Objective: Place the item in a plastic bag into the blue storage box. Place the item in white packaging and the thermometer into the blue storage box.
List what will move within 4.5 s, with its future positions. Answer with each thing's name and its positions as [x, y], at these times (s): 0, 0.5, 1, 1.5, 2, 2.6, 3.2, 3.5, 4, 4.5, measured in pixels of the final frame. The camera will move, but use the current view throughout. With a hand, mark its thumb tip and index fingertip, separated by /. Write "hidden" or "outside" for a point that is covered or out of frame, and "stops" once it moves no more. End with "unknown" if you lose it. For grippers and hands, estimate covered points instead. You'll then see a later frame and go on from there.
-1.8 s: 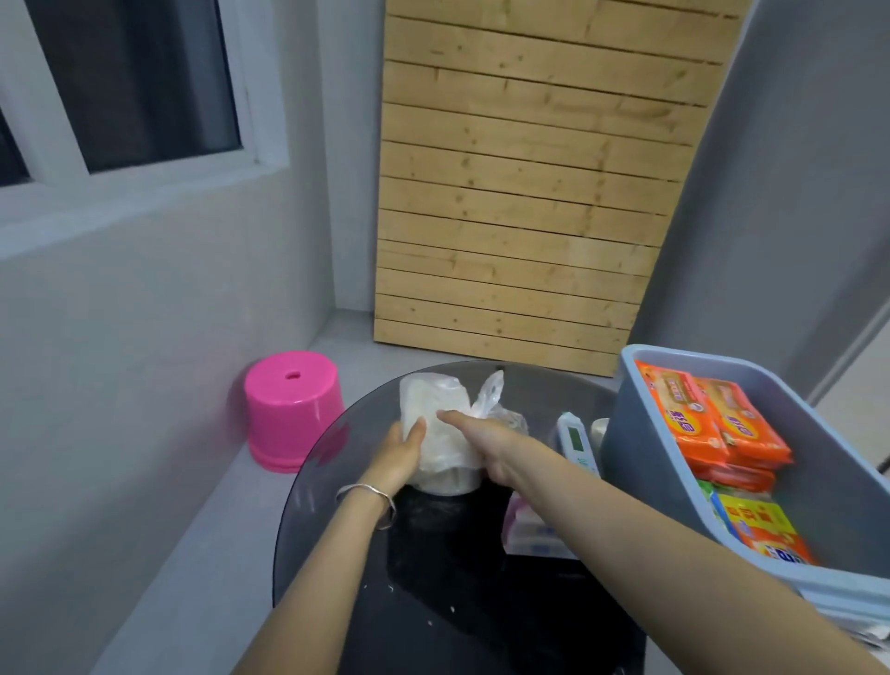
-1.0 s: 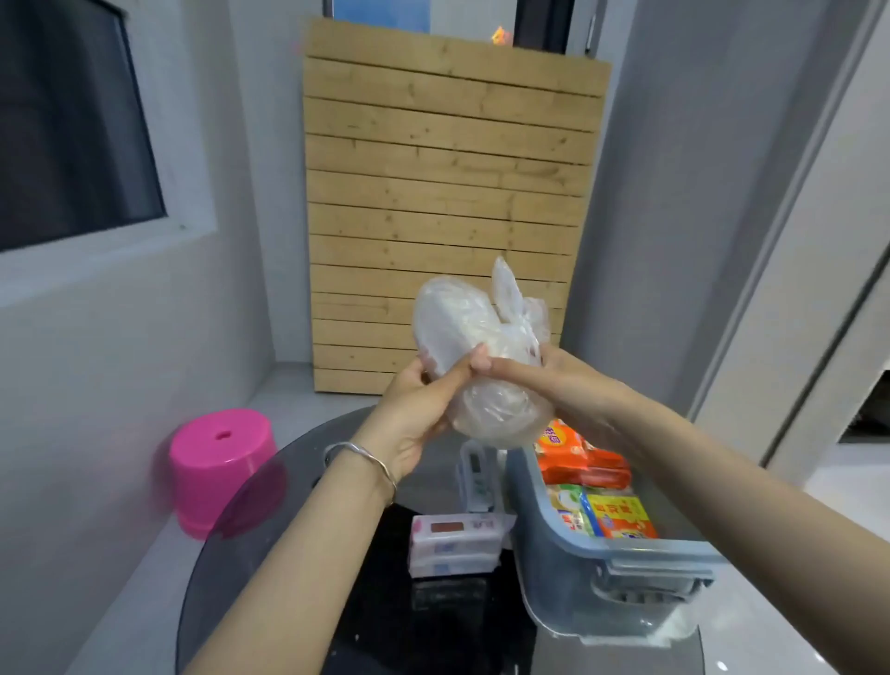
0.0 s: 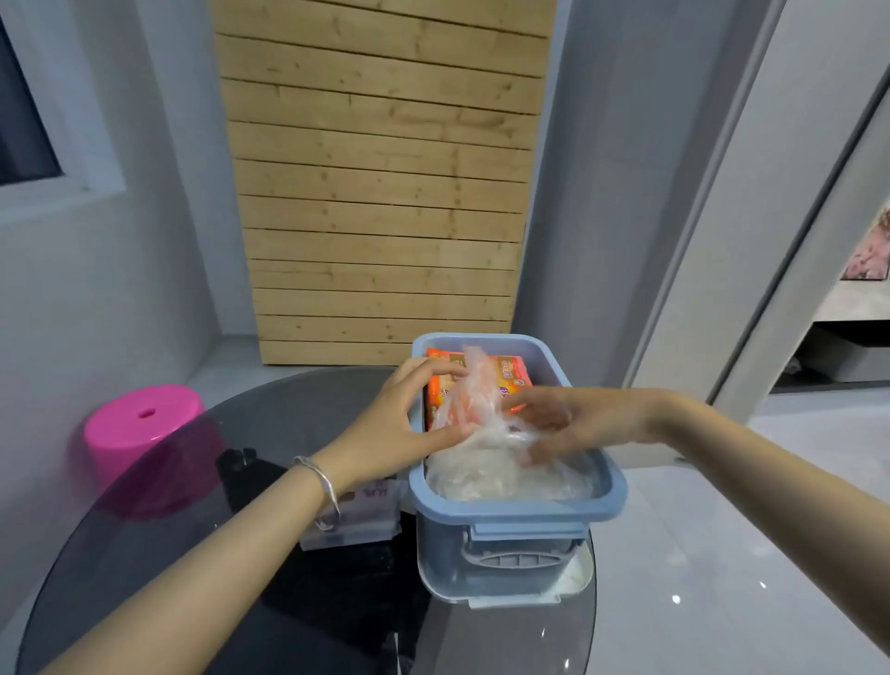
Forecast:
white and pink packet: [356, 515] [356, 515] [356, 515] [360, 511] [347, 426] [526, 411] [520, 411] [514, 409] [514, 399] [509, 416]
left hand: [475, 424]/[472, 367] [487, 424]/[456, 431] [455, 411]/[443, 423] [348, 493]/[341, 450] [336, 424]/[334, 410] [526, 413]/[529, 389] [490, 406]/[469, 412] [459, 417]/[478, 371] [470, 421]/[468, 392] [463, 400]/[468, 410]
right hand: [516, 468]/[490, 413] [490, 418]/[475, 427] [478, 400]/[466, 427] [399, 370]/[390, 409] [390, 387]/[383, 364] [535, 417]/[531, 387] [539, 418]/[522, 379] [505, 415]/[482, 377] [510, 402]/[488, 362] [501, 426]/[481, 389]

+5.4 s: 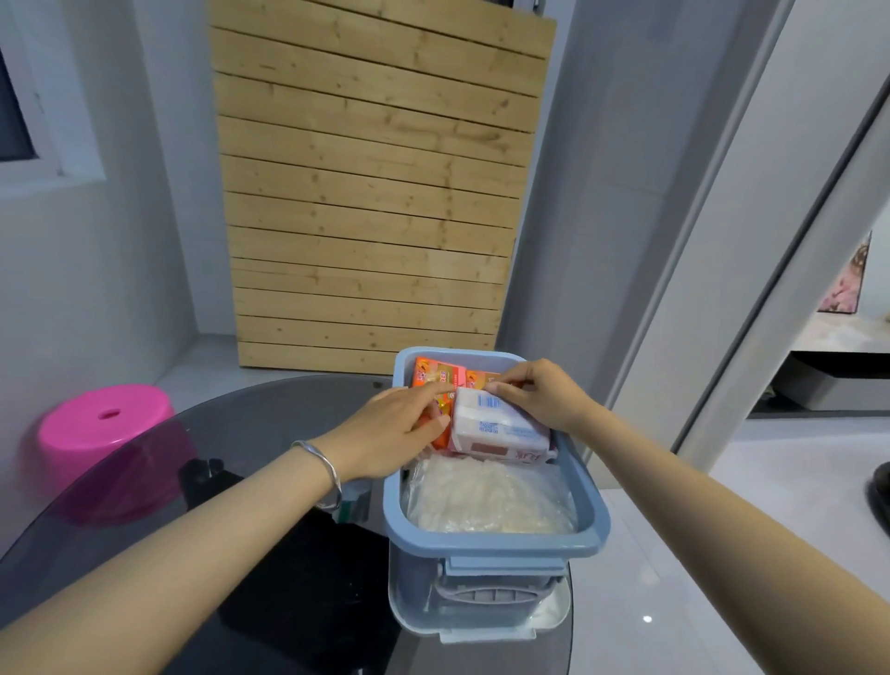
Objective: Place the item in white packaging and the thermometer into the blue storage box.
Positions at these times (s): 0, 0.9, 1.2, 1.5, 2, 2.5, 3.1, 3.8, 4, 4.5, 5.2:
white and pink packet: [499, 425] [493, 430] [484, 392] [489, 388] [491, 392] [505, 392] stops
white and green packet (thermometer): [353, 498] [353, 498] [353, 498] [353, 498] [353, 498] [352, 462] [340, 362] [457, 397] [465, 414] [474, 435] [326, 448]
left hand: [452, 414]/[465, 387] [481, 395]/[457, 408] [436, 367]/[434, 348] [448, 374]/[446, 368] [407, 358]/[409, 343] [376, 502]/[364, 418] [333, 366]/[331, 345] [450, 394]/[478, 363] [452, 412]/[485, 384] [459, 444]/[496, 409] [448, 417]/[410, 358]
right hand: [486, 386]/[481, 391] [490, 454]/[479, 389] [478, 396]/[482, 361] [471, 373]/[506, 355] [473, 365]/[497, 344] [422, 391]/[424, 373] [446, 412]/[441, 447] [474, 455]/[470, 485] [475, 452]/[475, 477] [489, 436]/[492, 410] [533, 421]/[524, 392]

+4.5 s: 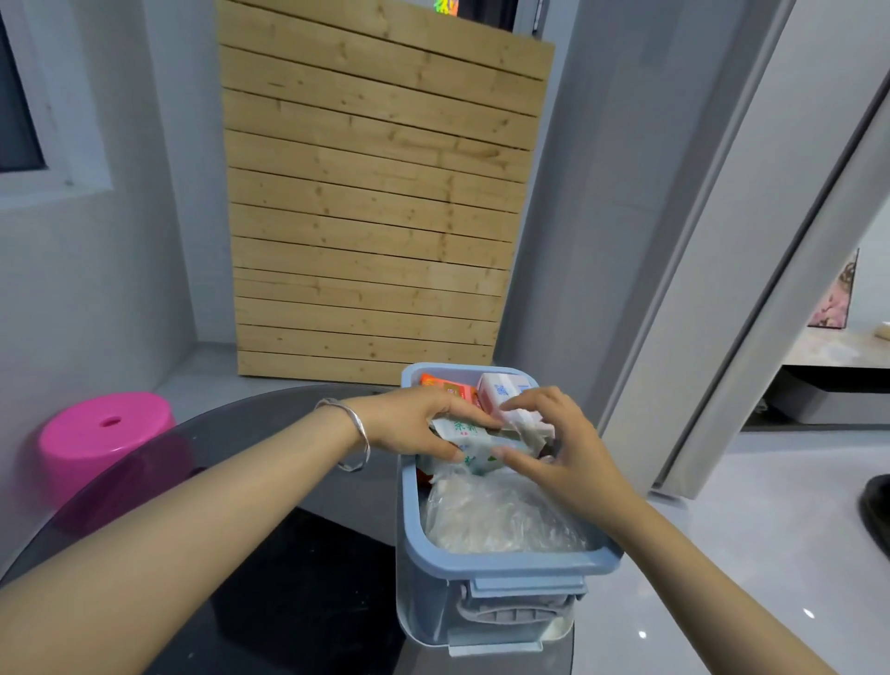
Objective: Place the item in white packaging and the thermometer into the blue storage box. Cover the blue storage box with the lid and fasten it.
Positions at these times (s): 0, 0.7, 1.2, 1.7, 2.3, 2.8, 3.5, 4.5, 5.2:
white and green packet (thermometer): [481, 444] [336, 456] [336, 456] [336, 456] [336, 456] [336, 456] [336, 456] [336, 456] hidden
blue storage box: [499, 511] [499, 510] [494, 507] [359, 475] [262, 499] [239, 575] stops
white lid with gray handle: [508, 642] [508, 642] [508, 642] [508, 642] [508, 642] [470, 552] [537, 539] [146, 310] [304, 464]
left hand: [466, 453]/[501, 419] [455, 427]/[417, 369] [435, 421]/[452, 432] [312, 381]/[336, 400] [250, 404]/[216, 357] [297, 462]/[303, 472] [352, 450]/[334, 408] [186, 294]/[237, 295] [231, 401]/[252, 412]
right hand: [496, 446]/[498, 421] [537, 431]/[528, 404] [531, 460]/[508, 426] [428, 421]/[414, 384] [392, 430]/[364, 435] [483, 512]/[496, 496] [607, 531]/[599, 535] [412, 320]/[414, 288] [388, 411]/[382, 406]

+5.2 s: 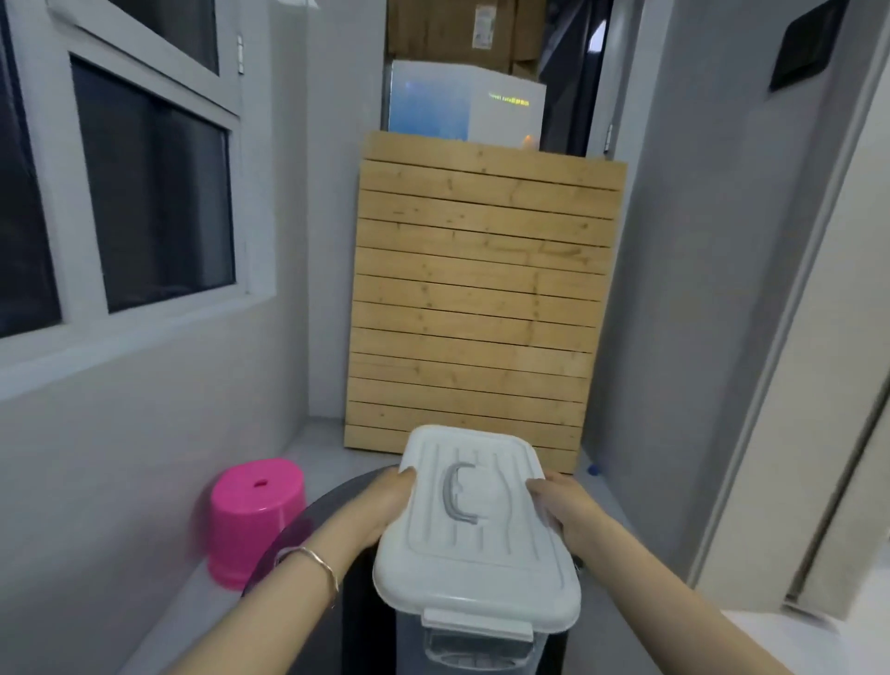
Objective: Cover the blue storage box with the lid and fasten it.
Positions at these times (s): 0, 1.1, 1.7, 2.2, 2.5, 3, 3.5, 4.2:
blue storage box: [470, 619] [502, 616] [501, 623] [492, 604] [488, 574] stops
white lid with gray handle: [476, 522] [495, 511] [495, 517] [493, 512] [492, 503] [500, 509] stops
left hand: [411, 468]/[418, 478] [424, 489]/[419, 502] [425, 502]/[420, 516] [427, 472]/[364, 468] [405, 464]/[394, 472] [404, 517]/[382, 540] [402, 506]/[412, 522] [396, 495]/[392, 464]
right hand: [530, 483]/[521, 479] [560, 559]/[575, 582] [545, 573]/[616, 568] [559, 570]/[620, 561] [577, 559]/[599, 521] [572, 488]/[584, 445] [375, 463]/[393, 440] [390, 442]/[393, 460]

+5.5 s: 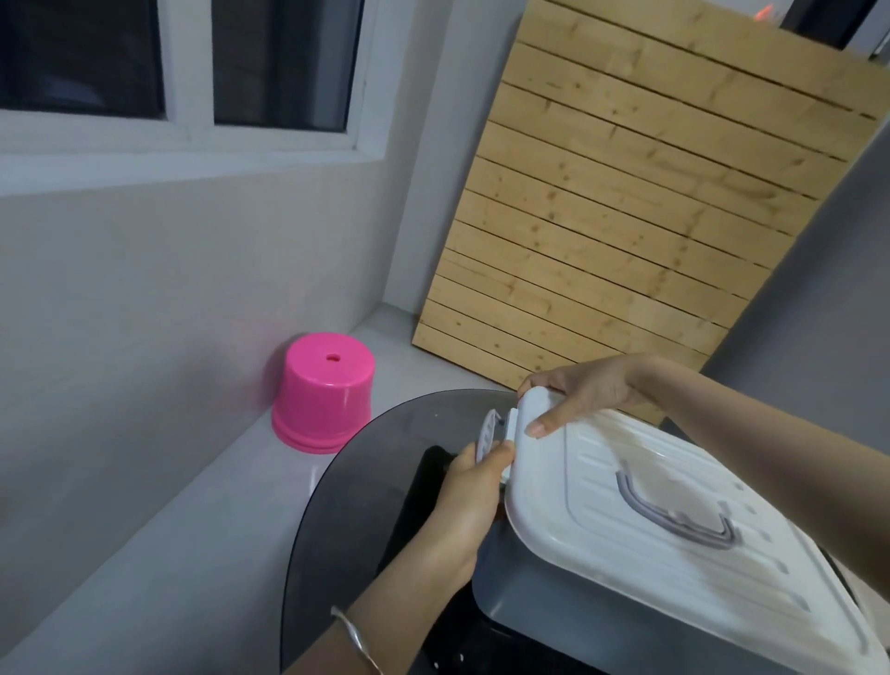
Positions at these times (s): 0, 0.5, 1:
left hand: [514, 445]/[518, 440] [550, 454]/[514, 397] [666, 530]/[633, 459]
right hand: [531, 437]/[521, 417] [527, 439]/[510, 422] [668, 464]/[649, 445]

